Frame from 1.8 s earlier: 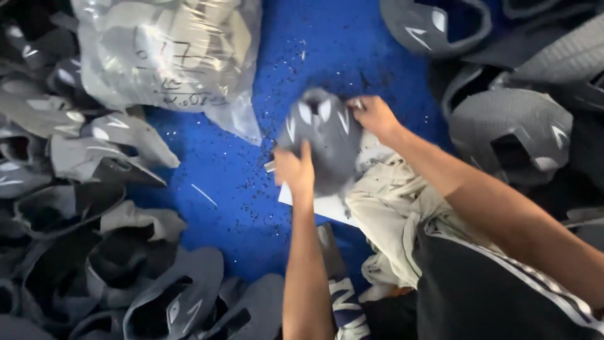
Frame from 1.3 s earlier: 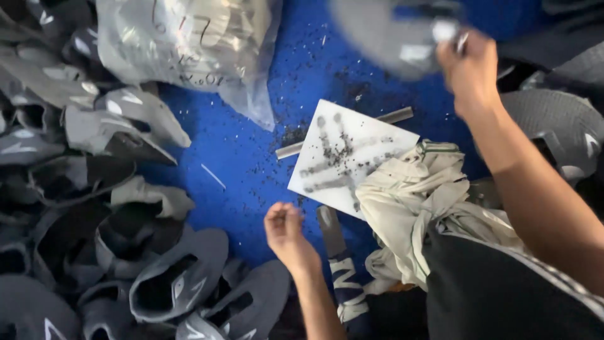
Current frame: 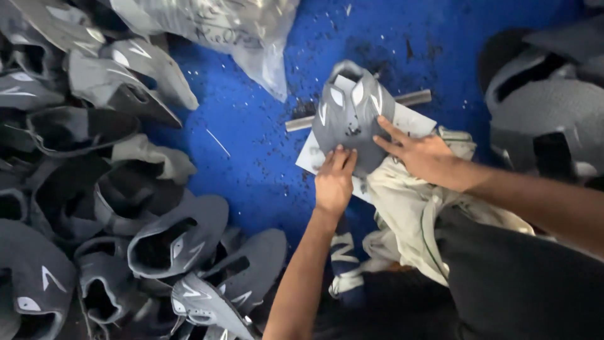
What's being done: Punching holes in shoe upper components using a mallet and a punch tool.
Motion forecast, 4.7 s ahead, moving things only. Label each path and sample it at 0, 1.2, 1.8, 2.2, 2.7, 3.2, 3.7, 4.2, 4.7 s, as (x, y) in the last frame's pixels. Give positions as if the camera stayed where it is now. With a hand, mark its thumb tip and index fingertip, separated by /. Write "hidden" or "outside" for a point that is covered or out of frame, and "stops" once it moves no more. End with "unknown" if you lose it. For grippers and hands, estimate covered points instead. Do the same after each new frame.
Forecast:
flat metal bar mallet with cloth-wrapped handle: (345, 260) (252, 296) (273, 217) (345, 164) (324, 208) (293, 267) (276, 287) (304, 187) (328, 177)
small metal hole punch: hidden (350, 115) (352, 97) (353, 105) (352, 107) (346, 89) (349, 78) (346, 77) (334, 131)
left hand: (347, 171)/(354, 154) (345, 244)/(282, 224) (345, 229)/(314, 223) (365, 197)/(347, 190) (355, 199)/(338, 196) (350, 196)/(323, 193) (343, 196)/(310, 196) (343, 210)/(326, 205) (346, 203)/(328, 198)
right hand: (412, 153)/(378, 140) (356, 115)/(345, 117) (347, 100)/(343, 103) (359, 112)/(351, 113) (356, 110)/(343, 106) (344, 96)/(338, 97) (344, 79)/(340, 79) (337, 87)/(331, 86) (342, 123)/(330, 124)

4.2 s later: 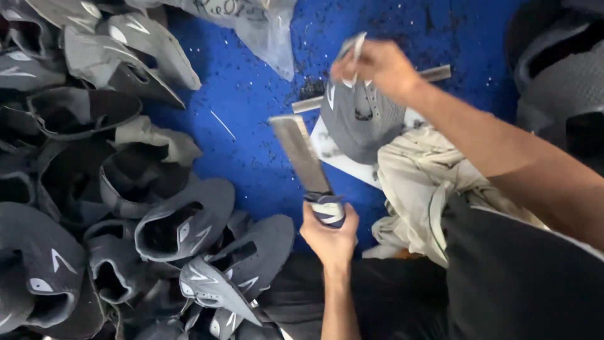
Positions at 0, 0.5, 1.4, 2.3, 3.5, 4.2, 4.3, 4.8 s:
flat metal bar mallet with cloth-wrapped handle: (310, 175) (335, 164) (273, 192) (329, 143) (356, 246) stops
small metal hole punch: (357, 55) (341, 114) (336, 78) (336, 88) (570, 48) (458, 119) (430, 139) hidden
grey shoe upper with white markings: hidden hidden hidden hidden (581, 61) (399, 130) (358, 159) (358, 46)
left hand: (350, 200)/(333, 195) (353, 192)/(334, 187) (336, 209)/(309, 203) (352, 179)/(331, 173) (339, 111)/(314, 106) (317, 163)/(339, 146) (298, 160)/(311, 143) (318, 59)/(318, 36)
right hand: (346, 66)/(340, 65) (350, 105)/(337, 107) (331, 76)/(332, 80) (345, 89)/(332, 83) (560, 45)/(558, 41) (451, 137)/(423, 119) (428, 143)/(405, 128) (372, 46)/(357, 8)

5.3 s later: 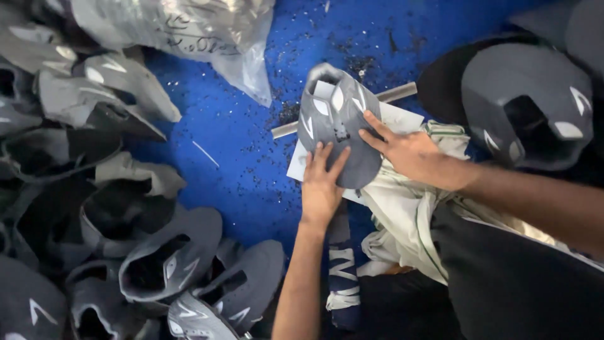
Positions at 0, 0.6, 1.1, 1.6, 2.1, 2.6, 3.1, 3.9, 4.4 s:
flat metal bar mallet with cloth-wrapped handle: (342, 264) (342, 243) (311, 212) (328, 176) (283, 307) (261, 204) (319, 166) (224, 296) (324, 183)
small metal hole punch: hidden (352, 98) (341, 111) (354, 96) (346, 104) (344, 90) (347, 68) (342, 71) (370, 44)
left hand: (337, 181)/(345, 149) (362, 263)/(326, 228) (353, 268)/(303, 233) (358, 208)/(339, 202) (344, 245)/(301, 243) (340, 222)/(317, 222) (357, 202)/(335, 195) (337, 227)/(307, 231) (352, 210)/(331, 209)
right hand: (396, 149)/(361, 133) (349, 109)/(345, 105) (342, 118)/(339, 116) (352, 105)/(346, 105) (346, 107)/(342, 109) (340, 85)/(335, 91) (339, 78)/(335, 81) (340, 66)/(333, 71) (356, 50)/(352, 53)

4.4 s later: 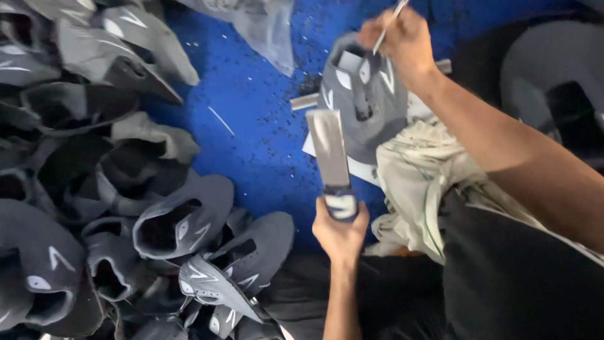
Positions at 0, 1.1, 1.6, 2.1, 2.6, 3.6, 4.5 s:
flat metal bar mallet with cloth-wrapped handle: (334, 170) (282, 289) (263, 295) (258, 224) (283, 166) (354, 249) (354, 249)
small metal hole punch: (389, 26) (342, 90) (341, 78) (337, 69) (338, 55) (531, 49) (401, 117)
grey shoe upper with white markings: (559, 85) (559, 85) (559, 85) (559, 85) (559, 85) (574, 106) (356, 139)
left hand: (362, 198)/(341, 197) (328, 214)/(300, 218) (331, 222)/(299, 224) (338, 200)/(315, 200) (341, 197)/(317, 195) (343, 100)/(314, 93) (326, 145)/(311, 131)
right hand: (374, 32)/(369, 35) (339, 95)/(333, 99) (338, 77)/(334, 85) (333, 69)/(331, 73) (332, 54)/(328, 60) (524, 54)/(540, 16) (385, 119)/(378, 99)

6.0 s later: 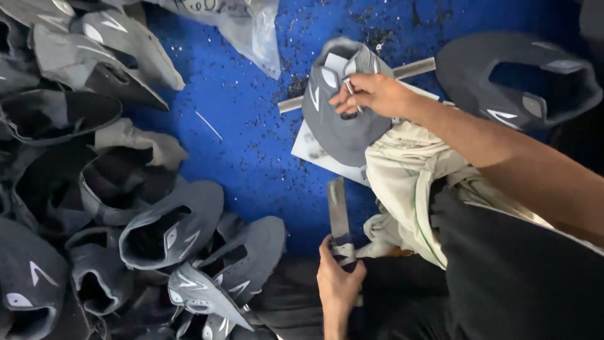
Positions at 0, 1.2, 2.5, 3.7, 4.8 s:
flat metal bar mallet with cloth-wrapped handle: (342, 231) (288, 300) (336, 125) (266, 332) (298, 161)
small metal hole punch: (352, 94) (347, 89) hidden (323, 90) (320, 80)
left hand: (362, 257)/(329, 231) (335, 237)/(299, 230) (353, 172)/(335, 170) (315, 275)/(271, 266) (334, 185)/(318, 182)
right hand: (350, 97)/(347, 98) (345, 95)/(337, 95) (343, 78)/(332, 75) (320, 94)/(317, 98) (318, 84)/(313, 87)

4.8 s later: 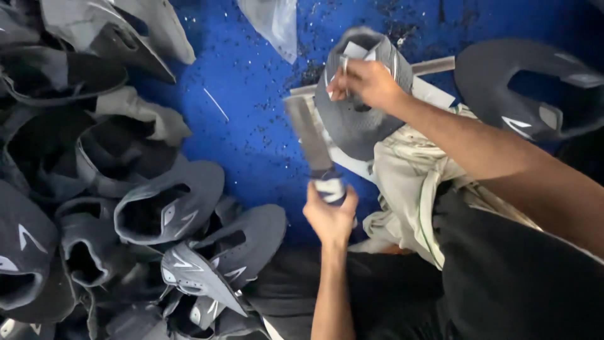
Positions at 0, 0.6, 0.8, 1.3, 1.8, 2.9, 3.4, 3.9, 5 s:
flat metal bar mallet with cloth-wrapped handle: (316, 153) (328, 144) (249, 221) (300, 133) (323, 165) (380, 250) (380, 250) (380, 250) (304, 290)
small metal hole punch: (344, 74) (346, 72) (347, 56) (350, 31) (363, 46) hidden (398, 6) hidden (369, 91)
grey shoe upper with white markings: (530, 90) (530, 90) (530, 90) (530, 90) (530, 90) (386, 144) (357, 42) (370, 104) (365, 88)
left hand: (350, 182)/(333, 177) (357, 179)/(337, 175) (347, 199)/(317, 200) (346, 176)/(324, 174) (356, 203)/(332, 194) (370, 164)/(300, 112) (336, 46)/(330, 33) (363, 164)/(373, 139) (370, 256)/(304, 234)
right hand: (342, 77)/(336, 80) (346, 76)/(339, 75) (342, 51)/(337, 58) (344, 34)/(340, 42) (361, 44)/(353, 46) (396, 123)/(394, 114) (388, 27)/(379, 6) (420, 147)/(390, 122) (373, 88)/(364, 97)

